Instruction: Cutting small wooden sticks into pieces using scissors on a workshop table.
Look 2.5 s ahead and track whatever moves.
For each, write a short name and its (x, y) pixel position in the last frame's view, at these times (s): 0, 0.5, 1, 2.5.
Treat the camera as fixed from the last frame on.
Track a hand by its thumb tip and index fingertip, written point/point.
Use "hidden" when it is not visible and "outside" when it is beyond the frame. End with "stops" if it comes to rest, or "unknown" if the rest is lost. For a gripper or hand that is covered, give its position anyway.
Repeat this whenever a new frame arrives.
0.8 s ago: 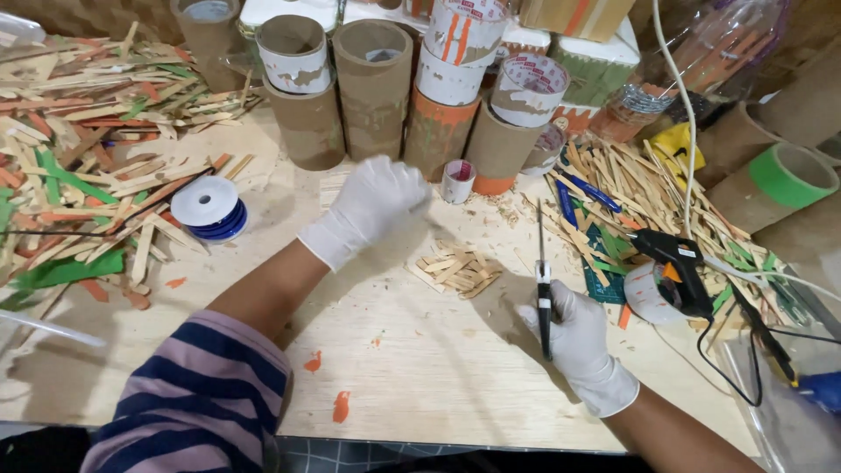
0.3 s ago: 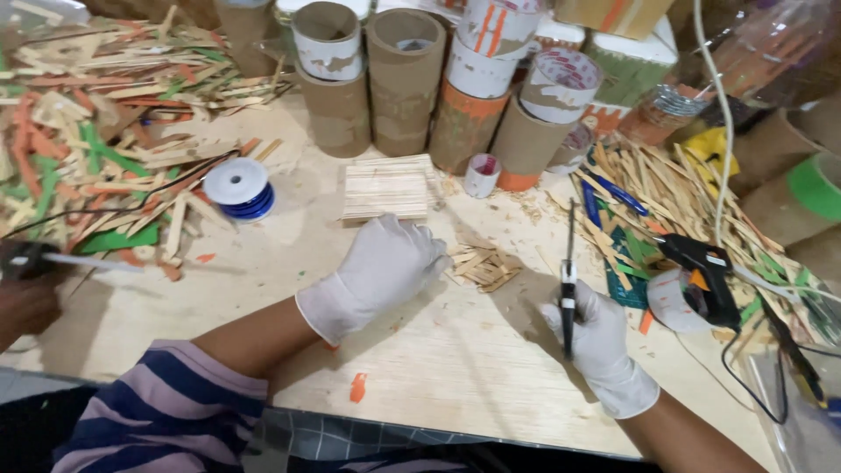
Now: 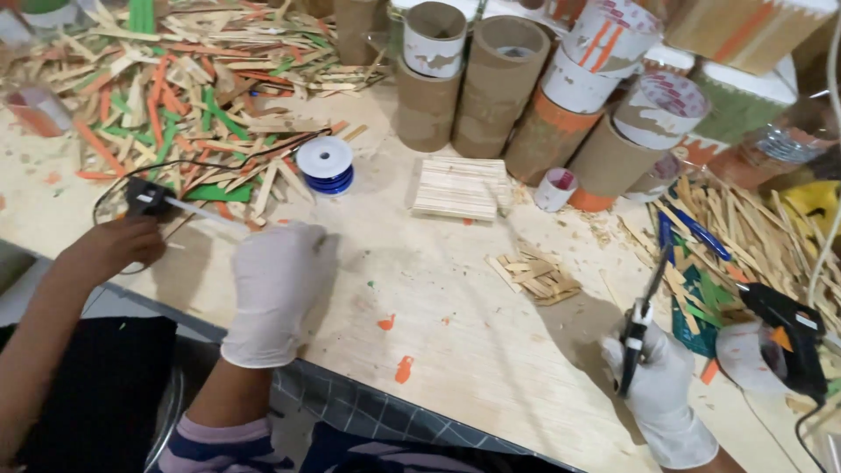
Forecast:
black and white scissors: (640, 319) (634, 321) (623, 315) (601, 320)
small black glue gun with long glue stick: (149, 201) (149, 201) (126, 199) (346, 131)
left hand: (325, 236)/(317, 262) (164, 233)/(158, 260) (127, 225)/(91, 228) (347, 152)/(311, 151)
right hand: (603, 337)/(617, 345) (597, 340)/(606, 341) (591, 336)/(605, 338) (578, 344)/(607, 354)

